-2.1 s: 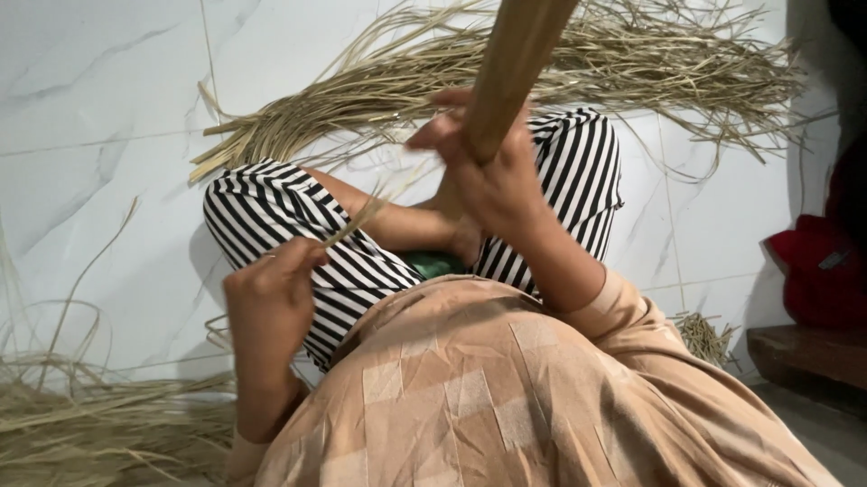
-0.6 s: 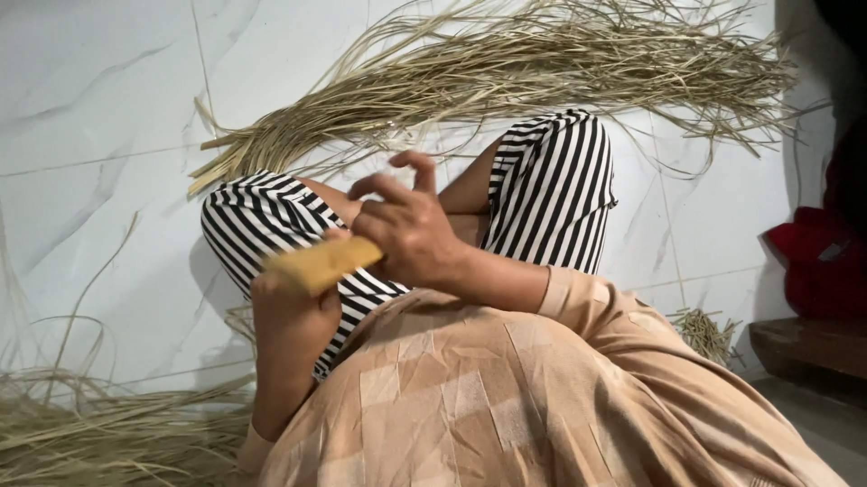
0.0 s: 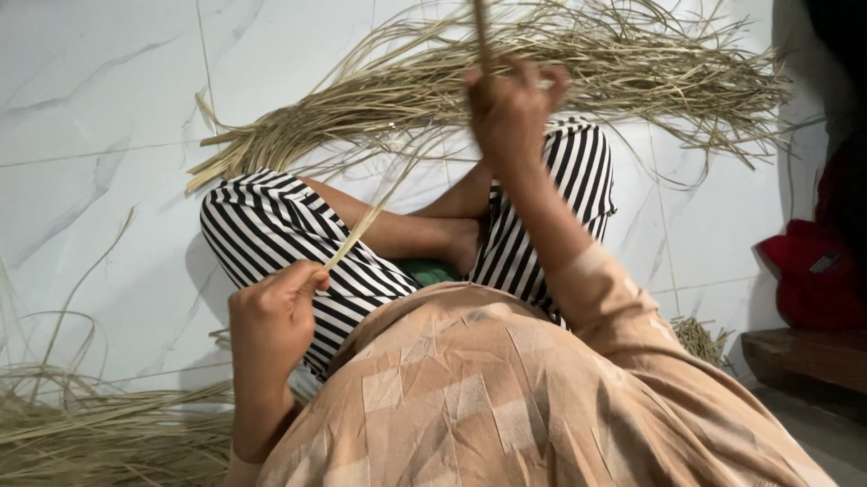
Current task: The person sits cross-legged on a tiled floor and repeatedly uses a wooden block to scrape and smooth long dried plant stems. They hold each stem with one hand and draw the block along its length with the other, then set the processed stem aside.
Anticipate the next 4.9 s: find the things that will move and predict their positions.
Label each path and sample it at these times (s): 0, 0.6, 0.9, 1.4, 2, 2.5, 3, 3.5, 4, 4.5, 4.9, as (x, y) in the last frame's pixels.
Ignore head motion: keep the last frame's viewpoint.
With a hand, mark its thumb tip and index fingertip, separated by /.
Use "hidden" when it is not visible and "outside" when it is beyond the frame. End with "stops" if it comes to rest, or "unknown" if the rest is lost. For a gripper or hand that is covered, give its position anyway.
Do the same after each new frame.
flat wooden scraper block: (482, 43) (386, 202) (400, 182) (402, 183) (450, 200) (349, 170) (513, 36) (326, 209) (460, 56) (534, 30) (310, 261)
few long dried plant stems: (363, 226) (360, 249) (383, 251) (262, 338) (256, 341) (368, 233) (362, 225) (362, 254) (383, 220) (244, 253) (474, 169)
left hand: (319, 272)/(330, 295) (325, 273)/(334, 274) (335, 283)/(347, 292) (355, 231)/(361, 254) (354, 229)/(361, 241) (348, 258)/(357, 266) (311, 279)/(317, 286) (328, 272)/(351, 271) (295, 290)/(319, 299) (132, 332)/(164, 325) (297, 266)/(309, 279)
right hand: (461, 88)/(476, 114) (368, 195)/(376, 207) (380, 182)/(402, 181) (371, 215)/(369, 237) (360, 212)/(372, 227) (364, 182)/(380, 198) (499, 51)/(503, 74) (359, 206)/(376, 221) (447, 89)/(457, 108) (515, 58)/(519, 76) (351, 224)/(375, 218)

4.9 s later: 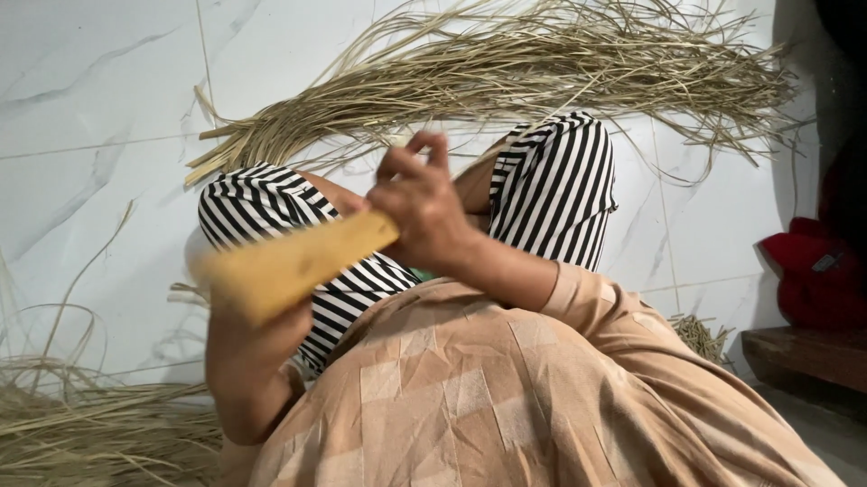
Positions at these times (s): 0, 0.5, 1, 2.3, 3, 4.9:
flat wooden scraper block: (309, 257) (327, 185) (543, 48) (500, 52) (338, 205) outside
few long dried plant stems: (474, 165) (360, 253) (365, 214) (326, 215) (332, 248) hidden
left hand: (296, 263)/(308, 275) (315, 260)/(350, 263) (199, 306)/(227, 303) (157, 306)/(182, 301) (267, 270)/(286, 275) unknown
right hand: (350, 220)/(375, 214) (358, 205)/(385, 222) (513, 73)/(506, 115) (483, 87)/(481, 106) (375, 197)/(373, 210) (650, 14)/(631, 49)

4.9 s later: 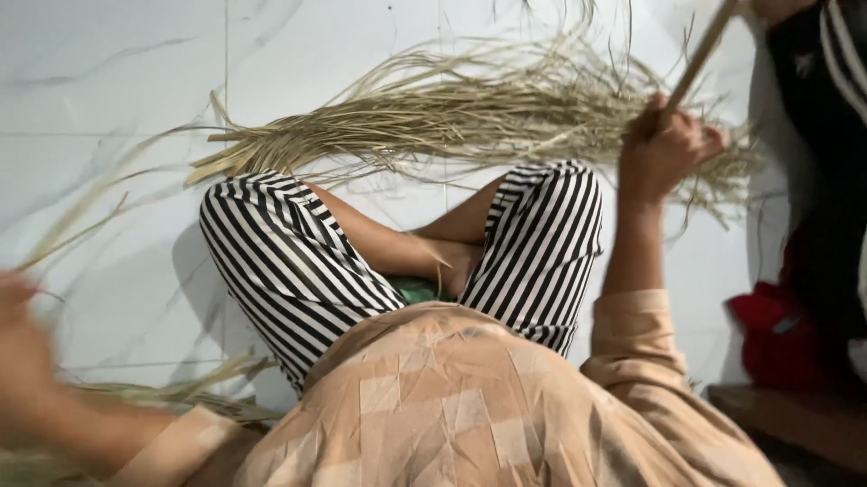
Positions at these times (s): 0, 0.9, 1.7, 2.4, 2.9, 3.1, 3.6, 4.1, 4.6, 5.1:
flat wooden scraper block: (696, 61) (807, 18) (442, 260) (527, 116) (352, 210) (413, 168) (426, 156) (358, 180) (403, 191) (513, 104)
few long dried plant stems: hidden (446, 191) (416, 210) (434, 199) (515, 162) (418, 234) (463, 153) (497, 187) (505, 183) (437, 213)
right hand: (659, 88)/(639, 114) (785, 66)/(792, 19) (442, 197)/(441, 201) (543, 157)/(548, 135) (400, 225)/(406, 214) (432, 189)/(432, 186) (379, 215)/(382, 234) (389, 217)/(389, 209) (396, 210)/(410, 225) (485, 131)/(487, 145)

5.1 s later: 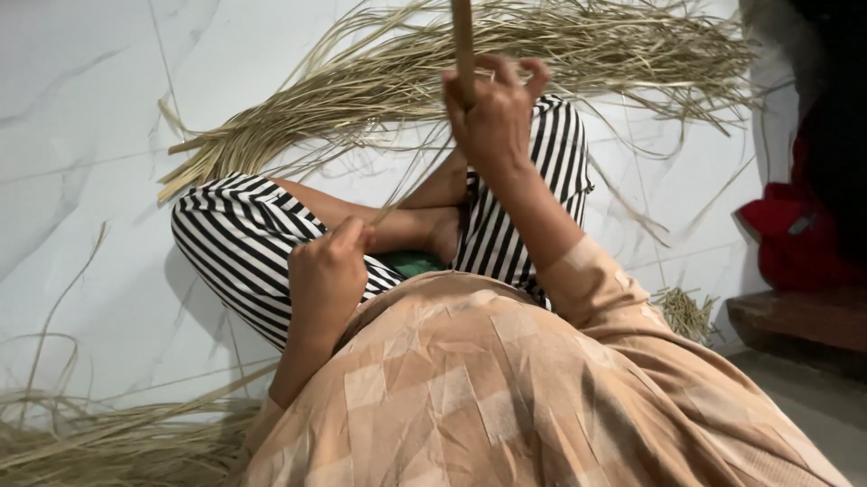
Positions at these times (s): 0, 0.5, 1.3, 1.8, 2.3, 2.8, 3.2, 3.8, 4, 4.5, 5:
flat wooden scraper block: (463, 47) (466, 57) (578, 41) (354, 191) (565, 27) (417, 100) (373, 142) (292, 218) (410, 100) (395, 127) (379, 154)
few long dried plant stems: (406, 185) (404, 188) (419, 198) (375, 239) (306, 243) (374, 221) (358, 196) (470, 128) (372, 217) (322, 235) (376, 221)
left hand: (365, 229)/(364, 245) (375, 229)/(373, 239) (345, 254)/(342, 269) (334, 259)/(351, 258) (267, 259)/(282, 271) (297, 264)/(303, 276) (231, 271)/(241, 280) (330, 259)/(341, 256) (305, 266)/(301, 281) (288, 261)/(297, 265) (328, 245)/(340, 262)
right hand: (440, 85)/(447, 100) (445, 95)/(458, 132) (545, 59)/(540, 92) (392, 213)/(402, 209) (545, 60)/(541, 49) (435, 159)/(433, 173) (611, 11)/(623, 34) (354, 233)/(377, 216) (428, 133)/(427, 151) (614, 16)/(599, 55) (402, 176)/(405, 194)

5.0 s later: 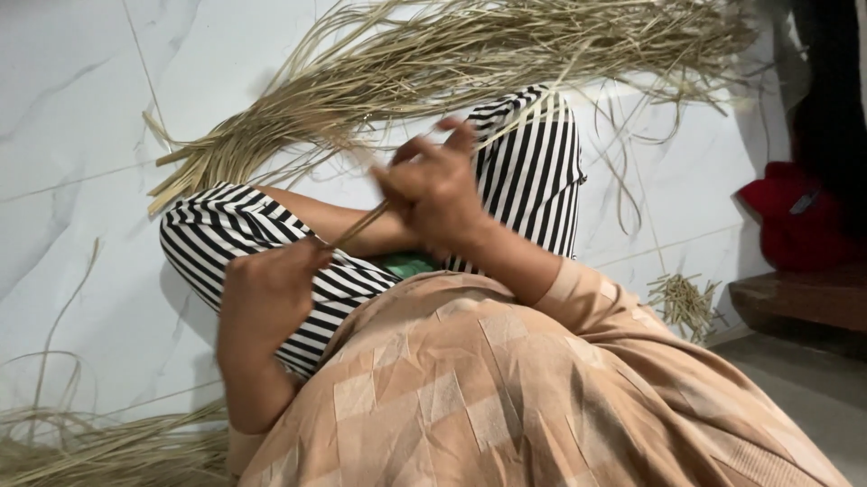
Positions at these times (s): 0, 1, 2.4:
flat wooden scraper block: (359, 156) (348, 161) (394, 123)
few long dried plant stems: (360, 223) (359, 231) (390, 199)
left hand: (313, 250)/(326, 267) (324, 256)/(331, 259) (322, 221)/(327, 203)
right hand: (383, 176)/(388, 194) (370, 181)/(381, 202) (410, 140)/(422, 167)

